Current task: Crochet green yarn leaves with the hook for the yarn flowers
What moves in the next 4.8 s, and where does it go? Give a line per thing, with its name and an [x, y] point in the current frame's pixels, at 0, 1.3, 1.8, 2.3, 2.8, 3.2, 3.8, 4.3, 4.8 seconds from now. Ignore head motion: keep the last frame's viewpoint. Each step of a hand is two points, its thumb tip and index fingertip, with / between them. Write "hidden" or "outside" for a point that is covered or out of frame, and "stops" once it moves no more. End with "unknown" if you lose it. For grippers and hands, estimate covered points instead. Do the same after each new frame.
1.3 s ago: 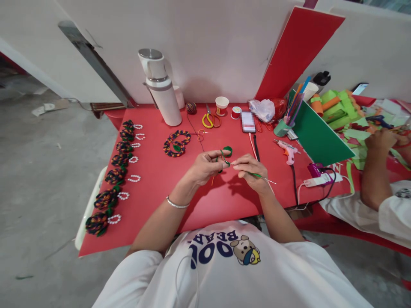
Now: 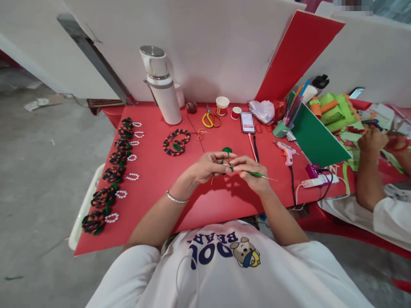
green-handled crochet hook: [254, 174] [259, 164] [249, 175] [258, 171] [255, 172] [248, 179] [247, 181] [244, 182] [258, 173]
green crocheted leaf: [231, 168] [231, 165] [229, 159] [229, 165] [228, 164] [228, 162] [228, 163] [229, 163] [231, 165]
left hand: [232, 171]/[236, 158] [227, 164]/[230, 154] [230, 160]/[228, 148] [227, 164]/[229, 153] [226, 161]/[227, 150] [224, 161]/[225, 150] [226, 161]/[225, 148] [229, 162]/[225, 146] [229, 163]/[228, 148]
right hand: [239, 175]/[232, 170] [244, 165]/[238, 167] [233, 169]/[228, 167] [241, 171]/[235, 171] [240, 170]/[234, 171] [234, 174]/[229, 171] [233, 174]/[228, 172] [232, 174]/[227, 172] [244, 167]/[237, 170]

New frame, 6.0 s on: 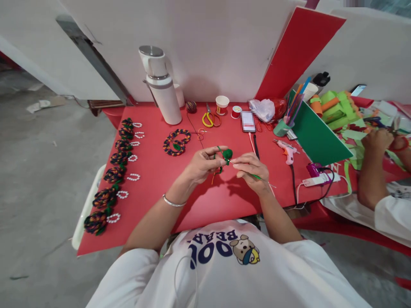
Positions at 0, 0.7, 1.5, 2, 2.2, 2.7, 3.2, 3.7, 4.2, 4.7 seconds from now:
green-handled crochet hook: [254, 175] [260, 169] [253, 175] [260, 175] [258, 170] [255, 168] [259, 163] [257, 165] [242, 182] [261, 169]
right hand: [236, 176]/[232, 167] [244, 171]/[237, 168] [236, 175]/[232, 167] [242, 179]/[236, 173] [243, 173]/[234, 169] [242, 167]/[235, 163] [245, 168]/[238, 167] [241, 169]/[235, 168] [230, 173]/[228, 167] [245, 170]/[238, 171]

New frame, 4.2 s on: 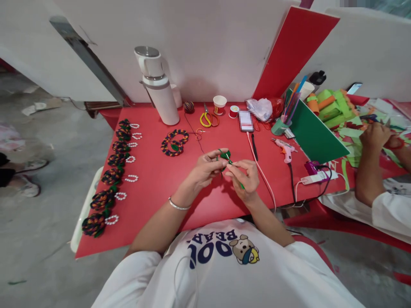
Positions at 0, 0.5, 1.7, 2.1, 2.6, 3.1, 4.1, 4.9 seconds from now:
green-handled crochet hook: [240, 181] [259, 168] [258, 176] [257, 169] [252, 176] [262, 171] [259, 164] [257, 165]
left hand: [230, 163]/[228, 150] [230, 167]/[230, 153] [230, 165]/[228, 149] [232, 167]/[231, 149] [230, 166]/[227, 147] [226, 168]/[227, 150] [227, 167]/[224, 146] [226, 165]/[223, 143]
right hand: [228, 172]/[225, 167] [242, 168]/[235, 170] [238, 177]/[235, 169] [243, 172]/[234, 168] [235, 175]/[231, 167] [244, 178]/[236, 172] [244, 168]/[238, 166] [239, 168]/[234, 165]

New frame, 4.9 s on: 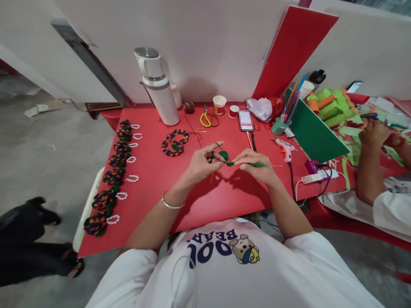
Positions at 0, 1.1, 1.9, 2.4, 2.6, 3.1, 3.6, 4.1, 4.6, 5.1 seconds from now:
green-handled crochet hook: [257, 164] [252, 177] [259, 167] [248, 172] [249, 174] [249, 176] [257, 170] [262, 166] [262, 167] [243, 172]
left hand: [225, 165]/[223, 142] [226, 165]/[224, 146] [226, 167]/[228, 148] [229, 160]/[228, 144] [233, 163]/[226, 142] [232, 163]/[225, 140] [229, 166]/[224, 143] [230, 167]/[228, 148] [228, 165]/[228, 147] [233, 161]/[224, 140]
right hand: [238, 168]/[233, 165] [232, 176]/[228, 170] [244, 167]/[238, 168] [232, 169]/[228, 166] [233, 168]/[229, 165] [233, 173]/[231, 165] [240, 175]/[233, 168] [246, 168]/[238, 169] [246, 166]/[239, 168] [228, 166]/[224, 160]

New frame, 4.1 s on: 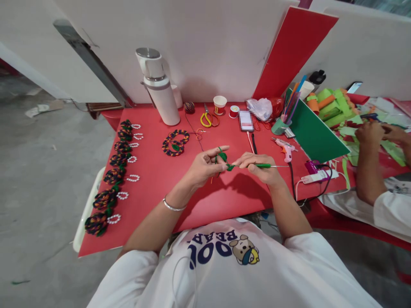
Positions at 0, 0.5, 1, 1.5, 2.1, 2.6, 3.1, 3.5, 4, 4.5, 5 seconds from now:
green-handled crochet hook: [262, 165] [263, 166] [243, 172] [254, 171] [261, 163] [244, 173] [256, 161] [258, 161] [258, 162] [257, 162] [250, 169]
green crocheted leaf: [230, 168] [229, 166] [228, 159] [225, 164] [224, 170] [231, 162] [233, 165] [232, 164] [231, 163] [232, 163] [229, 162]
left hand: [230, 167]/[229, 147] [229, 165]/[228, 147] [233, 161]/[225, 140] [226, 165]/[226, 147] [225, 172]/[230, 157] [235, 164]/[228, 145] [229, 168]/[227, 148] [228, 164]/[226, 148] [227, 164]/[225, 146] stops
right hand: [247, 168]/[239, 169] [246, 166]/[239, 167] [229, 166]/[225, 159] [237, 173]/[231, 165] [245, 173]/[238, 170] [233, 166]/[230, 160] [244, 163]/[236, 162] [242, 163]/[237, 164] [242, 162]/[237, 163] [241, 162]/[237, 164] [233, 167]/[228, 165]

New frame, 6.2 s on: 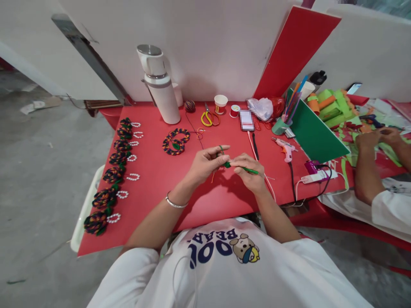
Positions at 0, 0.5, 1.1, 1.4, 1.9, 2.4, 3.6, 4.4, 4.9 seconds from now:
green-handled crochet hook: [250, 170] [244, 179] [261, 172] [264, 171] [262, 163] [252, 176] [255, 166] stops
green crocheted leaf: [227, 164] [232, 158] [233, 164] [231, 164] [233, 166] [234, 165] [232, 170] [238, 165] [234, 167]
left hand: [231, 158]/[231, 148] [237, 161]/[230, 142] [236, 164]/[230, 143] [232, 163]/[229, 145] [235, 164]/[233, 144] [235, 164]/[230, 142] [234, 169]/[236, 149] [234, 165]/[233, 147] [231, 169]/[232, 149]
right hand: [233, 169]/[229, 166] [232, 167]/[229, 161] [242, 174]/[238, 165] [243, 174]/[238, 167] [246, 167]/[239, 165] [236, 170]/[232, 162] [247, 169]/[237, 167] [242, 167]/[239, 160] [242, 166]/[236, 163]

